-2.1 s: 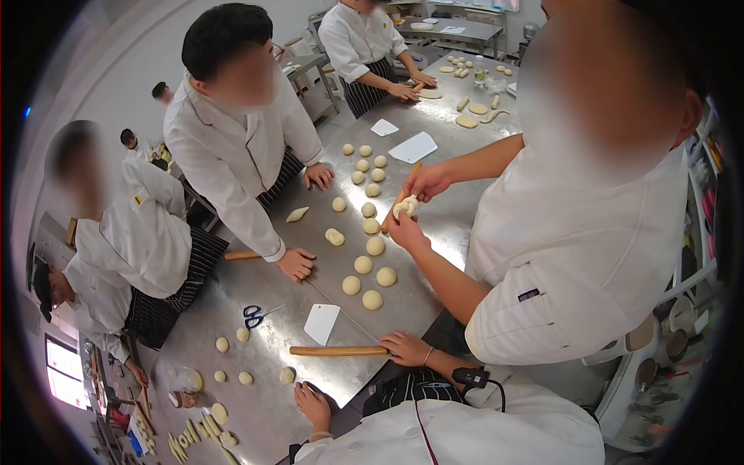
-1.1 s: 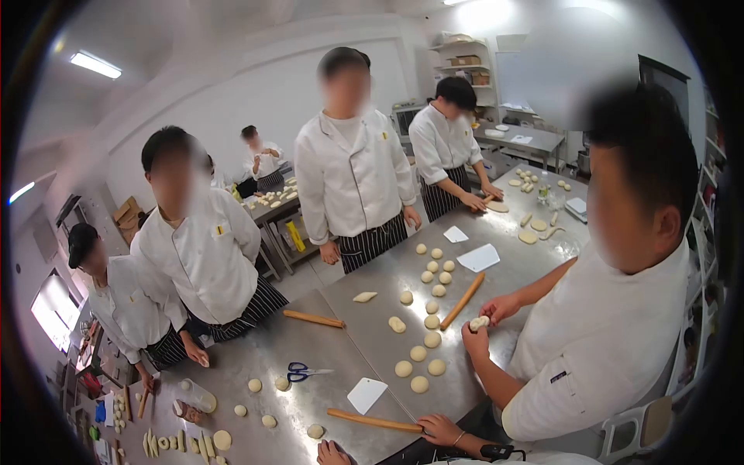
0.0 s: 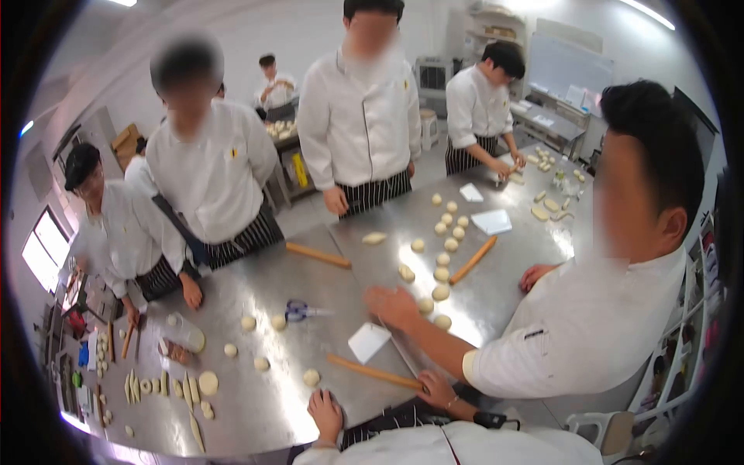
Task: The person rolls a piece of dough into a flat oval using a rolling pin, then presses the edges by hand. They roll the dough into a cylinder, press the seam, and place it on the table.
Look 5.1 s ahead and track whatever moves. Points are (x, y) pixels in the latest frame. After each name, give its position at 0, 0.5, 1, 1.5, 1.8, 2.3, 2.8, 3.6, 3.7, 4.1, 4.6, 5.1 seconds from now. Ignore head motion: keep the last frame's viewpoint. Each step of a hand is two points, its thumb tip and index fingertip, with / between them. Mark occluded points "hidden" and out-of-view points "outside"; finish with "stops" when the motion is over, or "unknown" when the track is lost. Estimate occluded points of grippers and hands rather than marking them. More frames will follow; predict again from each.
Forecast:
braided dough knot: (519, 279) (519, 279) (519, 279) (388, 288) (385, 288) (254, 318) (202, 344) (220, 359) stops
small dough piece: (207, 409) (207, 409) (207, 409) (207, 409) (207, 409) (207, 409) (207, 409) (207, 409) (207, 409) (207, 409) (165, 411) (186, 407)
left hand: (335, 405)/(327, 392) (331, 408)/(326, 394) (323, 397)/(320, 384) (389, 307)/(385, 303) (394, 298)/(386, 290) (272, 333)/(266, 324) (211, 358)/(208, 350) (213, 381)/(212, 372) (222, 395)/(222, 388) (212, 418)/(199, 412) (161, 412)/(163, 407) (190, 406)/(183, 396)
right hand: (416, 394)/(419, 379) (414, 390)/(418, 378) (384, 389)/(392, 377) (396, 309)/(402, 295) (395, 300)/(399, 290) (273, 336)/(277, 325) (214, 358)/(215, 348) (230, 355)/(221, 347) (233, 355)/(226, 348) (231, 351)/(227, 340) (265, 367)/(264, 357) (237, 400)/(233, 389)

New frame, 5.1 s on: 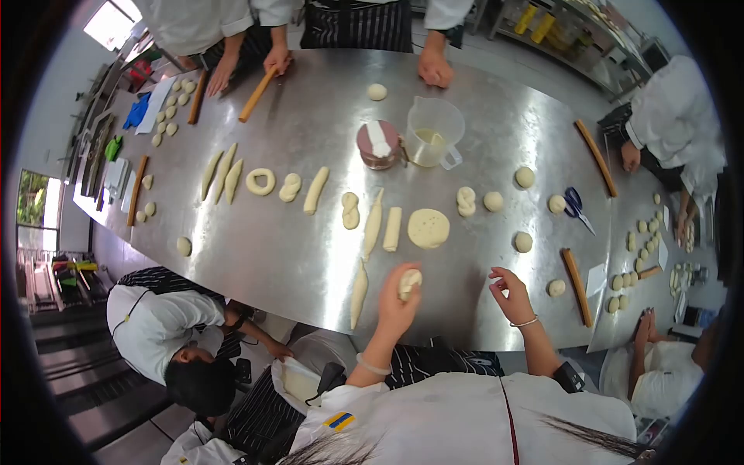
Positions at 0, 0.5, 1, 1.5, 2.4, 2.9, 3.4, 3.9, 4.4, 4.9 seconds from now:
small dough piece: (409, 284) (454, 289) (502, 293) (520, 314) (561, 331) (548, 311) (547, 320) (535, 315) (527, 312) (521, 310)
left hand: (418, 283)/(412, 261) (417, 316)/(419, 301) (497, 271)/(518, 258) (520, 280)/(535, 268) (535, 297)/(556, 294) (543, 294)/(552, 289) (549, 288)/(563, 287) (541, 300)/(585, 307) (542, 307)/(577, 314) (451, 312)/(460, 304)
right hand: (491, 288)/(493, 270) (428, 295)/(432, 287) (497, 328)/(507, 311) (526, 311)/(528, 289) (575, 303)/(564, 321) (559, 307)/(572, 290) (574, 338)/(582, 314) (536, 385)/(545, 356) (534, 356)/(546, 340) (512, 311)/(521, 306)

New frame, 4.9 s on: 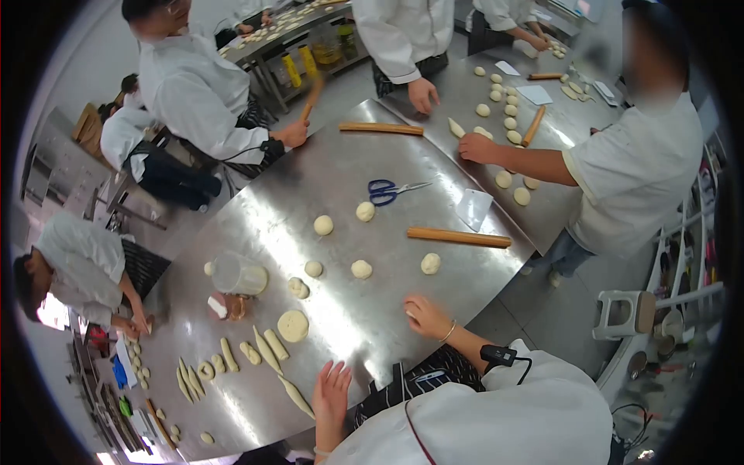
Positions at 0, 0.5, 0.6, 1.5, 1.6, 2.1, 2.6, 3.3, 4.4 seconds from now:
small dough piece: (412, 312) hidden hidden hidden hidden hidden hidden hidden (392, 315)
left hand: (318, 374)/(331, 361) (339, 379)/(344, 371) (335, 375)/(344, 369) (332, 384)/(341, 378) (332, 380)/(342, 375) (329, 383)/(337, 377) stops
right hand: (407, 319)/(406, 310) (397, 325)/(399, 320) (388, 315)/(387, 310) (392, 331)/(391, 329) (381, 318)/(378, 316) (392, 318)/(391, 314) (369, 334)/(365, 330) (368, 326)/(365, 323) (379, 316)/(376, 311)

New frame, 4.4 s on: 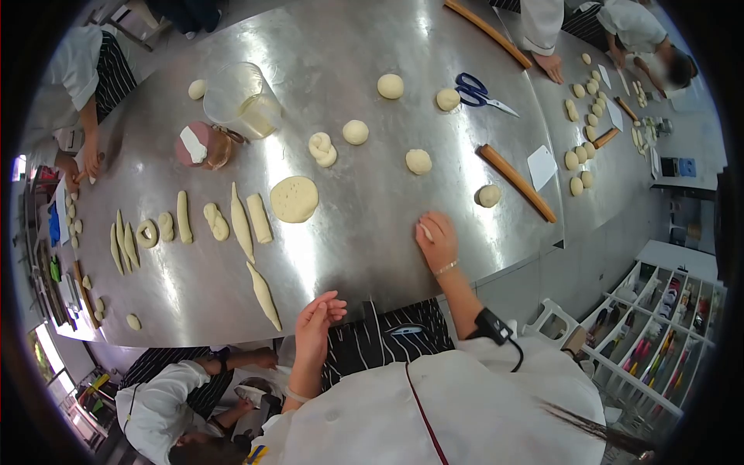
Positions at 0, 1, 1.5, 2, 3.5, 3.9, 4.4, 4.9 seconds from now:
wooden rolling pin: (518, 183) (518, 183) (518, 183) (518, 183) (519, 181) (533, 181) (496, 242) (428, 266)
smooth dough piece: (389, 86) (389, 86) (389, 86) (389, 86) (409, 246) (402, 244) (399, 242) (396, 241)
small dough piece: (428, 232) (418, 244) (398, 227) (376, 161) stops
left hand: (322, 303)/(334, 293) (328, 299)/(342, 292) (334, 296)/(346, 290) (322, 293)/(332, 286) (426, 262)/(421, 237) (423, 256)/(425, 237) (418, 256)/(411, 231) (360, 254)/(357, 248)
right hand: (414, 229)/(416, 222) (407, 241)/(413, 235) (393, 233)/(397, 216) (380, 135)/(389, 110) (518, 187)/(518, 168) (533, 199)/(537, 179) (493, 251)/(493, 228) (433, 269)/(426, 262)

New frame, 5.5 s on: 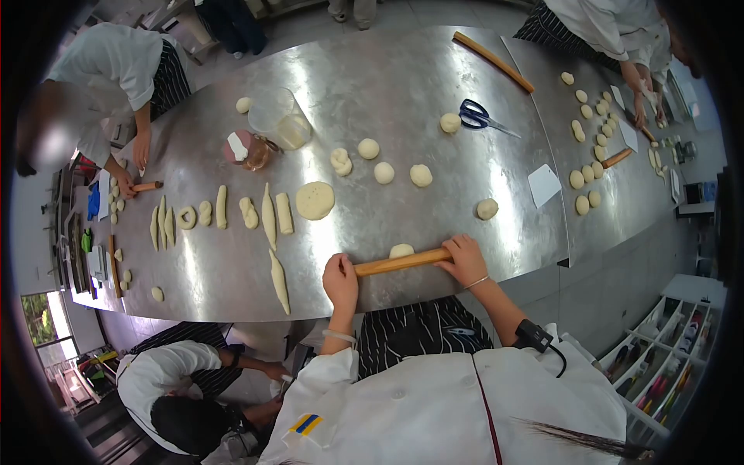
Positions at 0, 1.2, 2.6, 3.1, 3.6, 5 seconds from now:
wooden rolling pin: (403, 262) (397, 248) (394, 219) (400, 249) (402, 264) (408, 297)
left hand: (345, 258)/(345, 258) (386, 249)/(374, 224) (389, 213)/(372, 182) (403, 276)/(380, 240) (404, 305)/(386, 269) (381, 310)/(386, 290)
right hand: (438, 265)/(444, 249) (427, 237)/(435, 210) (416, 199)/(432, 169) (422, 260)/(440, 228) (429, 289)/(445, 256) (441, 299)/(439, 281)

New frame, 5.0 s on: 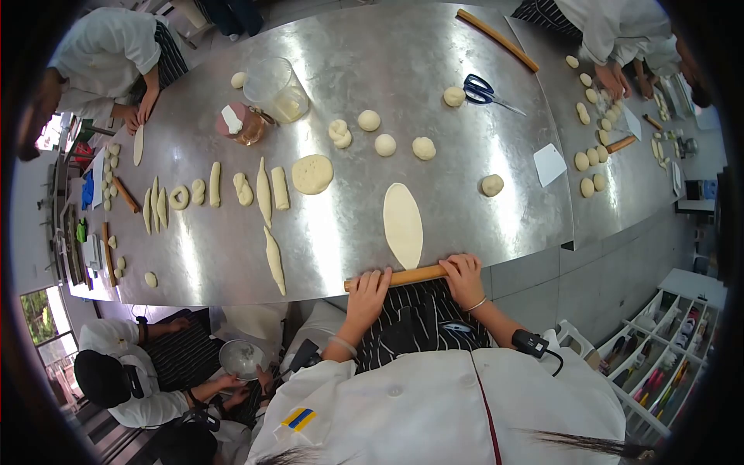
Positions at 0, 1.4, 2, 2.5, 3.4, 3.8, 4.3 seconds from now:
wooden rolling pin: (410, 276) (400, 217) (397, 196) (398, 195) (399, 201) (398, 201) (403, 234)
left hand: (382, 290)/(387, 269) (387, 203)/(374, 174) (373, 183)/(366, 157) (395, 217)/(371, 178) (397, 238)/(377, 197) (392, 200)/(374, 164) (403, 269)/(379, 228)
right hand: (444, 279)/(443, 260) (424, 187)/(438, 155) (428, 170)/(438, 142) (415, 210)/(432, 172) (422, 226)/(436, 189) (425, 176)/(448, 147) (427, 255)/(448, 218)

